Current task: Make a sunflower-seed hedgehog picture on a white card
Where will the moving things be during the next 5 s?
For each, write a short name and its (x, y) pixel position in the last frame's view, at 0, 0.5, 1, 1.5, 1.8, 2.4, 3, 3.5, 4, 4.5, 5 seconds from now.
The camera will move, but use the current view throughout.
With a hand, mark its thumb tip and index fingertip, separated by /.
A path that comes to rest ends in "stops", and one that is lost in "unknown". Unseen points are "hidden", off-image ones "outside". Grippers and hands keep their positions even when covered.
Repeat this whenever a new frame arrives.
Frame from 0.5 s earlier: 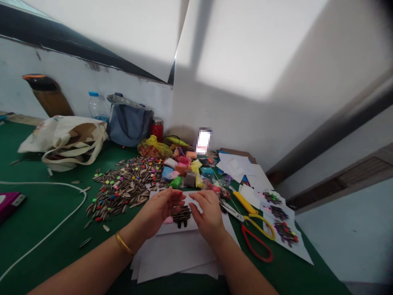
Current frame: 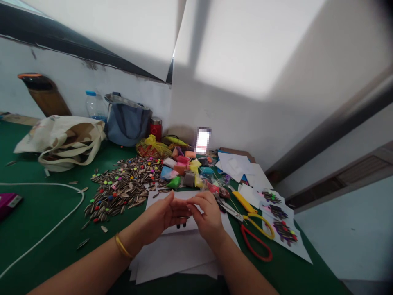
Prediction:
white card with a seed hedgehog: (179, 224) (179, 224) (179, 224) (173, 220) (173, 217) (174, 212) stops
thin red clay strip: hidden hidden (202, 199) (196, 207) hidden hidden hidden hidden (192, 217) stops
left hand: (175, 192)/(190, 206) (178, 195)/(191, 207) (171, 196)/(175, 195) (162, 209)/(176, 195) (163, 203)/(172, 196) (162, 198)/(165, 196) (161, 202)/(170, 201) stops
right hand: (190, 204)/(187, 203) (194, 202)/(189, 203) (202, 197)/(201, 199) (196, 205)/(193, 207) (198, 206)/(195, 207) (197, 210)/(193, 210) (197, 220)/(189, 218) (200, 224)/(189, 219) (206, 220)/(192, 212) (203, 222)/(191, 218) (203, 221)/(191, 219)

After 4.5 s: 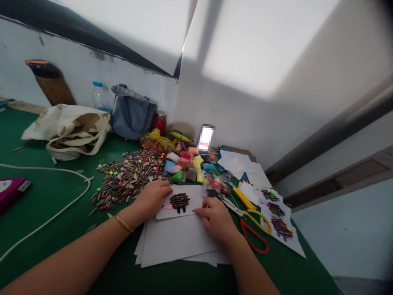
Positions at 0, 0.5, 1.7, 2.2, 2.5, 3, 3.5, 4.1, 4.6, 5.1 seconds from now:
pink plastic sculpting tool: (204, 197) (204, 197) (204, 197) (204, 197) (211, 202) (208, 205) (209, 203) (207, 211) (202, 210) (210, 204)
left hand: (167, 193)/(173, 194) (167, 193)/(173, 193) (165, 192)/(173, 191) (186, 215)/(192, 212) (190, 226)/(198, 212) (190, 225)/(196, 214) (192, 231)/(197, 215) stops
right hand: (204, 214)/(192, 210) (204, 214)/(193, 211) (216, 201)/(214, 200) (216, 204)/(216, 206) (217, 206)/(215, 204) (216, 210)/(214, 209) (208, 209)/(203, 202) (209, 205)/(207, 210) (203, 209)/(199, 212) (209, 204)/(202, 203)

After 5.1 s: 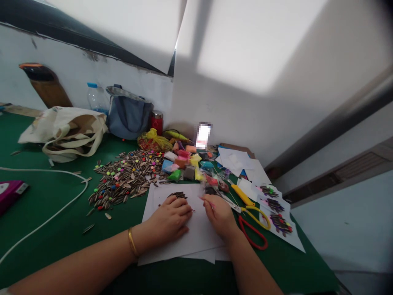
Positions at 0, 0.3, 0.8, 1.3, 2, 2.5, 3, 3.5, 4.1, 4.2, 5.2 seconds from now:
white card with a seed hedgehog: (179, 196) (182, 201) (181, 201) (178, 204) (173, 202) (173, 202) (173, 202) (173, 202) (173, 202) (171, 204) (177, 205)
pink plastic sculpting tool: (206, 202) (200, 199) (196, 194) stops
left hand: (189, 230)/(195, 215) (191, 227)/(190, 226) (190, 225)/(187, 226) (165, 189)/(170, 188) (165, 193)/(168, 191) (164, 193)/(167, 192) (164, 193)/(168, 191) (165, 193)/(168, 191) (165, 193)/(168, 191) (165, 193)/(168, 191) (163, 192)/(170, 187)
right hand: (206, 202)/(199, 201) (209, 204)/(199, 199) (195, 222)/(194, 222) (198, 215)/(195, 216) (175, 209)/(166, 208) (170, 211)/(165, 209) (168, 211)/(164, 210) (171, 212)/(164, 210) (169, 215)/(163, 210) (168, 216)/(162, 213) (195, 201)/(193, 202)

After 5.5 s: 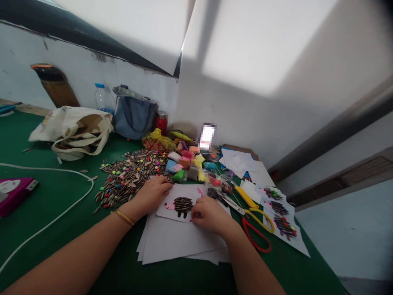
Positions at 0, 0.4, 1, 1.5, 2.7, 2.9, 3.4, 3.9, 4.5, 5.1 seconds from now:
red clay in a clear plastic bag: (216, 181) (216, 181) (216, 181) (216, 181) (191, 192) (188, 192) (191, 193) stops
thin red clay strip: (191, 220) (198, 215) stops
left hand: (168, 191)/(174, 188) (169, 190)/(172, 189) (167, 189)/(168, 192) (168, 190)/(167, 192) (183, 189)/(178, 189) (181, 188)/(175, 188) (181, 188)/(182, 181) (184, 199)/(189, 199) (177, 189)/(184, 187) (181, 195)/(185, 191)
right hand: (193, 221)/(193, 219) (201, 215)/(200, 216) (198, 214)/(198, 215) (203, 220)/(200, 221) (190, 196)/(188, 186) (188, 202)/(188, 182) (191, 197)/(187, 188) (189, 199)/(187, 192) (190, 197)/(187, 191) (189, 197)/(188, 194)

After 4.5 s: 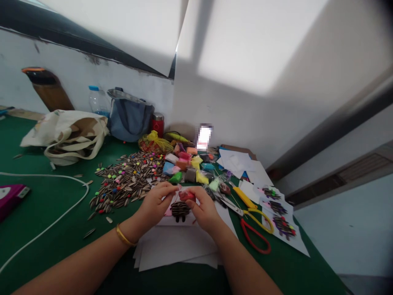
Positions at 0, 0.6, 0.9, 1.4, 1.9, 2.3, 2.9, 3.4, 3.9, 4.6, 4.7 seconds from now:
red clay in a clear plastic bag: (187, 197) (188, 198) (187, 199) (187, 200) (185, 206) (186, 206) (185, 204) (191, 195) (194, 187) stops
small red clay lump: hidden hidden hidden hidden hidden hidden hidden (179, 200) (178, 189) (179, 200) (181, 201)
left hand: (174, 193)/(181, 190) (178, 199)/(182, 195) (178, 198)/(181, 193) (180, 200)/(181, 202) (180, 203)/(184, 200) (180, 204)/(185, 201) (180, 203)/(179, 205) (176, 198)/(176, 201) (178, 192)/(180, 188) (183, 203)/(180, 205) (183, 202)/(181, 208)
right hand: (187, 200)/(183, 194) (186, 200)/(185, 197) (185, 200)/(184, 201) (185, 202)/(183, 201) (186, 202)/(183, 205) (187, 202)/(184, 206) (188, 203)/(185, 206) (192, 196)/(188, 192) (200, 187)/(195, 176) (181, 204)/(179, 202) (181, 204)/(182, 201)

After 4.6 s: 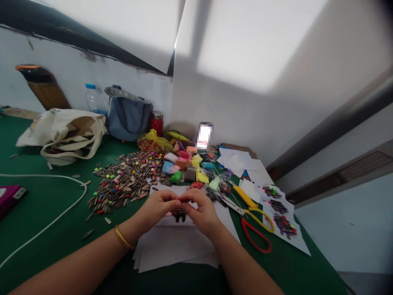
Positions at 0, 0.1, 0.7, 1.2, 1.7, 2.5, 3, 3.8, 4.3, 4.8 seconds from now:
small red clay lump: (179, 200) (180, 201) (182, 200) (181, 203) (182, 198) (181, 196) (184, 193) hidden hidden hidden
left hand: (183, 203)/(180, 204) (183, 202)/(181, 208) (184, 203)/(182, 206) (182, 204)/(179, 212) (181, 200)/(182, 201) (180, 198)/(181, 196) (179, 197)/(181, 195) (179, 187)/(181, 193) (172, 179)/(174, 182) (168, 180)/(169, 185)
right hand: (181, 204)/(179, 202) (181, 204)/(182, 201) (184, 204)/(181, 202) (186, 205)/(184, 207) (187, 200)/(182, 197) (186, 200)/(183, 197) (187, 198)/(184, 194) (177, 211)/(169, 207) (166, 225)/(164, 200) (159, 235)/(157, 208)

